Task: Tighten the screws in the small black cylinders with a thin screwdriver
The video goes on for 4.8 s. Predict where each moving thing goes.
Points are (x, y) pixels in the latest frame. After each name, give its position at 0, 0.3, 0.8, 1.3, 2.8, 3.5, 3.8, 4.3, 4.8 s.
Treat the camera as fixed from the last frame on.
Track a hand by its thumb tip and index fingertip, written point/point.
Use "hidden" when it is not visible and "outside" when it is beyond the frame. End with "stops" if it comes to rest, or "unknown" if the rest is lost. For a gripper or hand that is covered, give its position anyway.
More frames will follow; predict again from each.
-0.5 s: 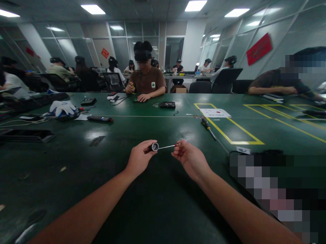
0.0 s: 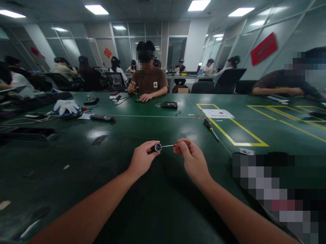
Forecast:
right hand: (181, 141)/(177, 141) (180, 142)/(176, 142) (180, 142)/(177, 142) (177, 143)/(176, 143) (177, 143)/(175, 143) (183, 138)/(179, 141) (176, 145)/(173, 145) (176, 147)/(172, 146) (175, 147)/(171, 147)

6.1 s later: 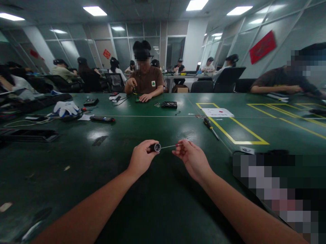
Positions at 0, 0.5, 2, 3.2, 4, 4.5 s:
right hand: (183, 137)/(179, 143) (176, 146)/(172, 145) (177, 143)/(173, 143) (175, 147)/(171, 145) stops

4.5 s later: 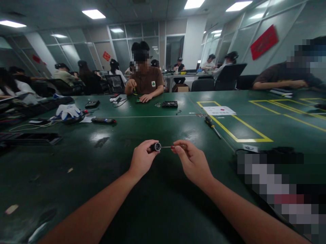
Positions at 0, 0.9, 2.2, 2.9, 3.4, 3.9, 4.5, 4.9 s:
right hand: (176, 146)/(173, 144) (174, 148)/(172, 145) (178, 145)/(174, 143) (175, 147)/(171, 145) (182, 139)/(178, 141) (182, 139)/(179, 140) (176, 146)/(172, 144) (177, 146)/(173, 144)

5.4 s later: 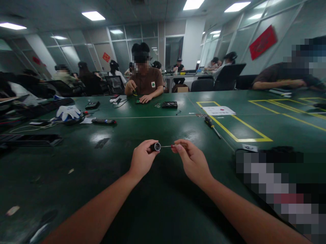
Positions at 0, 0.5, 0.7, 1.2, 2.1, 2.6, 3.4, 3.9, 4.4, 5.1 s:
right hand: (177, 145)/(174, 143) (177, 144)/(173, 145) (180, 141)/(174, 145) (185, 136)/(180, 142) (178, 144)/(174, 143) (177, 144)/(174, 143) (176, 146)/(173, 144) (175, 146)/(171, 144) (181, 139)/(177, 144) (178, 144)/(175, 143)

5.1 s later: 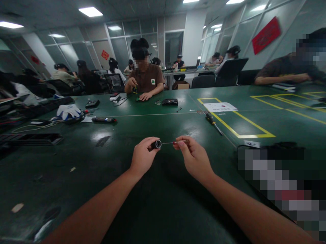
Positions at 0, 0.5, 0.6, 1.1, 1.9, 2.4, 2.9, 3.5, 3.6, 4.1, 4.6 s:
right hand: (179, 141)/(176, 140) (179, 141)/(175, 141) (179, 141)/(176, 141) (179, 141)/(175, 140) (181, 138)/(179, 139) (188, 132)/(185, 134) (181, 139)/(177, 139) (181, 137)/(179, 139) (179, 138)/(177, 140) (186, 133)/(184, 138) (180, 137)/(178, 139)

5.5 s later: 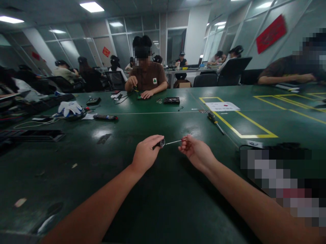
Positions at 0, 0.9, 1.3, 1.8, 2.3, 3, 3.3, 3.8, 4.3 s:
right hand: (185, 133)/(184, 140) (185, 134)/(182, 136) (181, 137)/(178, 137) (181, 138)/(178, 138) (182, 136)/(180, 138) (184, 134)/(182, 137) (182, 136)/(179, 137) (181, 138)/(176, 141) (185, 133)/(183, 139)

